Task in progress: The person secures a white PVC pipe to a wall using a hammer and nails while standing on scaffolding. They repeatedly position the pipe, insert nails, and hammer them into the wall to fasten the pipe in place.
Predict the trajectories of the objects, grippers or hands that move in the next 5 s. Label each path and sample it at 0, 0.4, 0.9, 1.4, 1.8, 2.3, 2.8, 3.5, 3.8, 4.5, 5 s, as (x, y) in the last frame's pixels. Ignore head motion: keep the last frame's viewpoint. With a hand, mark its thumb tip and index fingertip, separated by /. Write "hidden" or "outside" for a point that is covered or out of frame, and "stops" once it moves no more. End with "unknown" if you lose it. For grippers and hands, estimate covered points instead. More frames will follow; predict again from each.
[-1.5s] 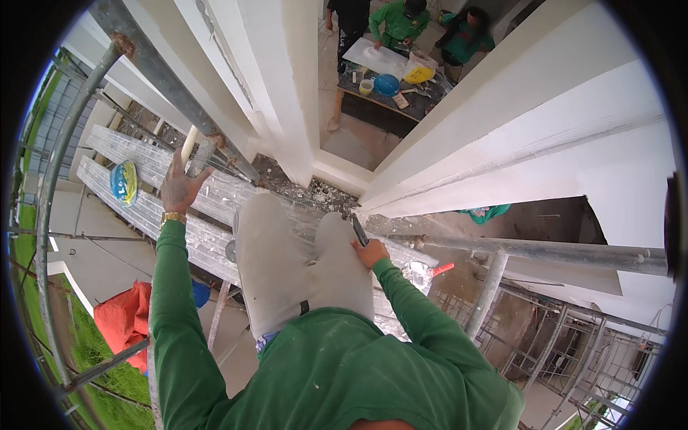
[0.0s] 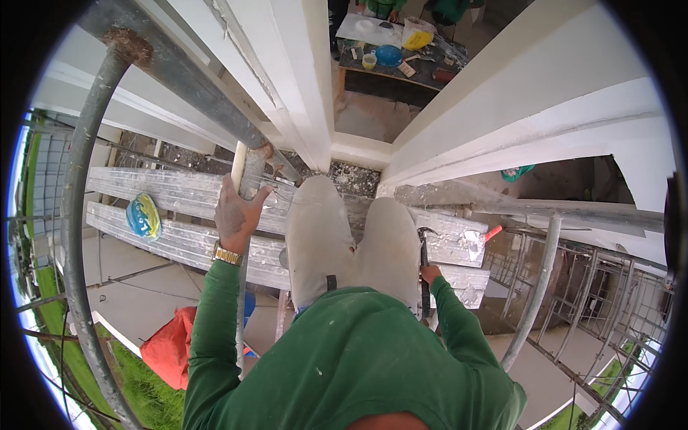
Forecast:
claw hammer with black grip: (425, 263) (427, 263) (422, 276) (437, 277) (431, 268) (429, 273) (427, 194) (290, 105) (281, 101) (286, 107) (278, 100)
short white PVC pipe: (238, 170) (243, 161) (243, 162) (247, 159) (243, 159) (243, 162) (210, 180) (232, 63) (232, 66) (237, 72) (235, 71)
left hand: (272, 186)/(237, 177) (274, 186)/(238, 177) (276, 187)/(240, 176) (275, 187)/(242, 177) (276, 185)/(242, 174) (276, 190)/(245, 172) (216, 152)/(219, 150) (226, 78)/(223, 96) (226, 80)/(223, 95) (232, 87)/(227, 103) (229, 86)/(226, 102)
right hand: (418, 265)/(416, 269) (413, 269)/(417, 268) (413, 273)/(408, 281) (414, 281)/(414, 281) (418, 279)/(417, 282) (416, 282)/(417, 285) (413, 205)/(424, 216) (273, 104)/(282, 102) (273, 92)/(288, 94) (279, 115)/(286, 111) (279, 104)/(284, 102)

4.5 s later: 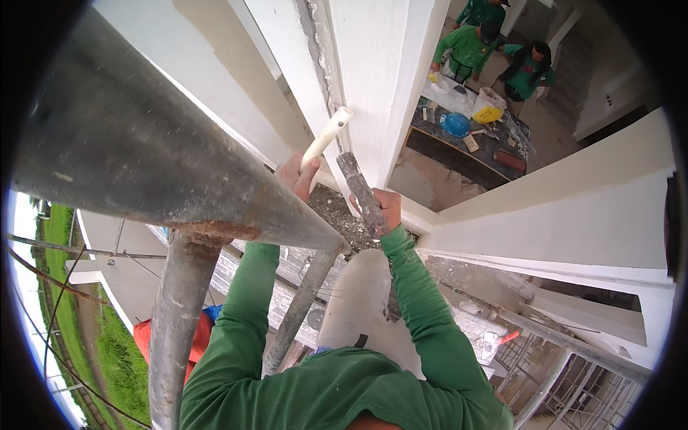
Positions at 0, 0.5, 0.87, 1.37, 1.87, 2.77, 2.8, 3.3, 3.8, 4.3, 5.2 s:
claw hammer with black grip: (367, 198) (360, 185) (374, 194) (358, 171) (358, 167) (361, 211) (362, 213) (374, 217) (357, 170) (367, 198) (364, 189)
left hand: (316, 159)/(305, 169) (313, 155)/(303, 167) (315, 159)/(307, 169) (316, 151)/(308, 160) (318, 152)/(312, 157) (321, 161)/(312, 165) (321, 162)/(312, 165) (325, 158)/(315, 164) (320, 156)/(314, 162) (319, 160)/(312, 166) (321, 161)/(314, 169)
right hand: (358, 204)/(365, 202) (360, 191)/(365, 190) (359, 197)/(365, 196) (354, 183)/(364, 185) (352, 182)/(357, 181) (360, 191)/(370, 195) (360, 191)/(370, 195) (364, 192)/(376, 195) (363, 183)/(372, 188) (369, 200)/(376, 201) (373, 189)/(382, 192)

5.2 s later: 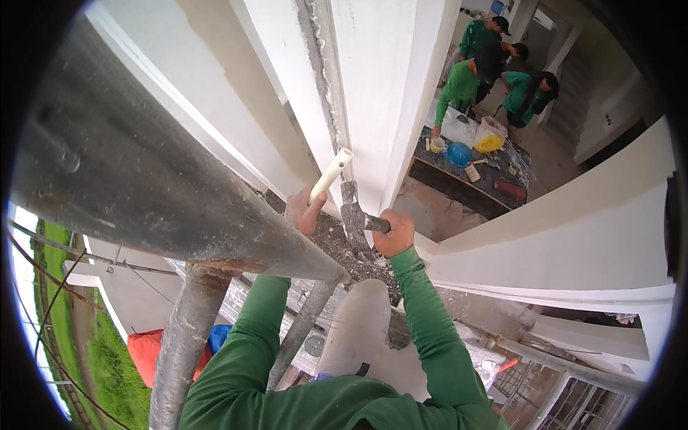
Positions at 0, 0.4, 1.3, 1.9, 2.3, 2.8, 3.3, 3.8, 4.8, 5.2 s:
claw hammer with black grip: (365, 220) (364, 228) (363, 227) (364, 217) (402, 272) (431, 327) (436, 333) (450, 336) (456, 325) (455, 332)
short white PVC pipe: (328, 177) (327, 187) (326, 179) (328, 173) (315, 214) (286, 269) (288, 279) (288, 283) (291, 293) (293, 284)
left hand: (324, 192)/(317, 198) (323, 202)/(314, 210) (323, 196)/(315, 202) (324, 188)/(315, 195) (311, 235)/(306, 242) (286, 280)/(285, 284) (298, 288)/(281, 293) (294, 289)/(283, 296) (297, 298)/(289, 305) (297, 292)/(289, 300)
right hand: (374, 220)/(383, 224) (370, 241)/(378, 243) (365, 230)/(371, 232) (361, 220)/(367, 220) (405, 293)/(412, 291) (426, 337)/(435, 339) (434, 347)/(442, 343) (444, 347)/(452, 354) (451, 337)/(458, 342) (448, 341)/(456, 348)

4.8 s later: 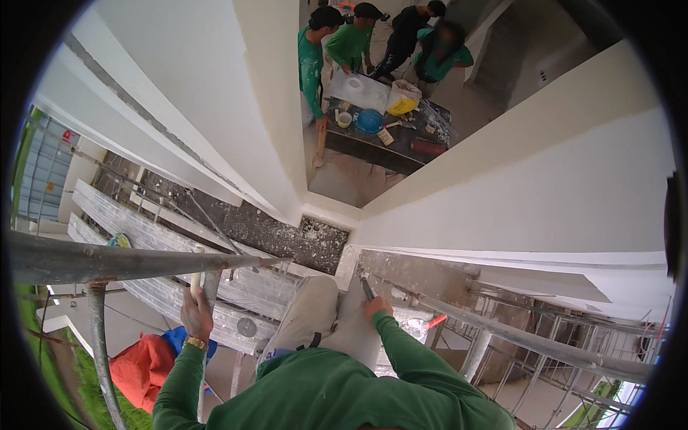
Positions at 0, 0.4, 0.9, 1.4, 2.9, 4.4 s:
short white PVC pipe: (196, 285) (195, 277) (198, 266) stops
left hand: (199, 288)/(198, 295) (198, 283)/(198, 291) (200, 277)/(199, 282) stops

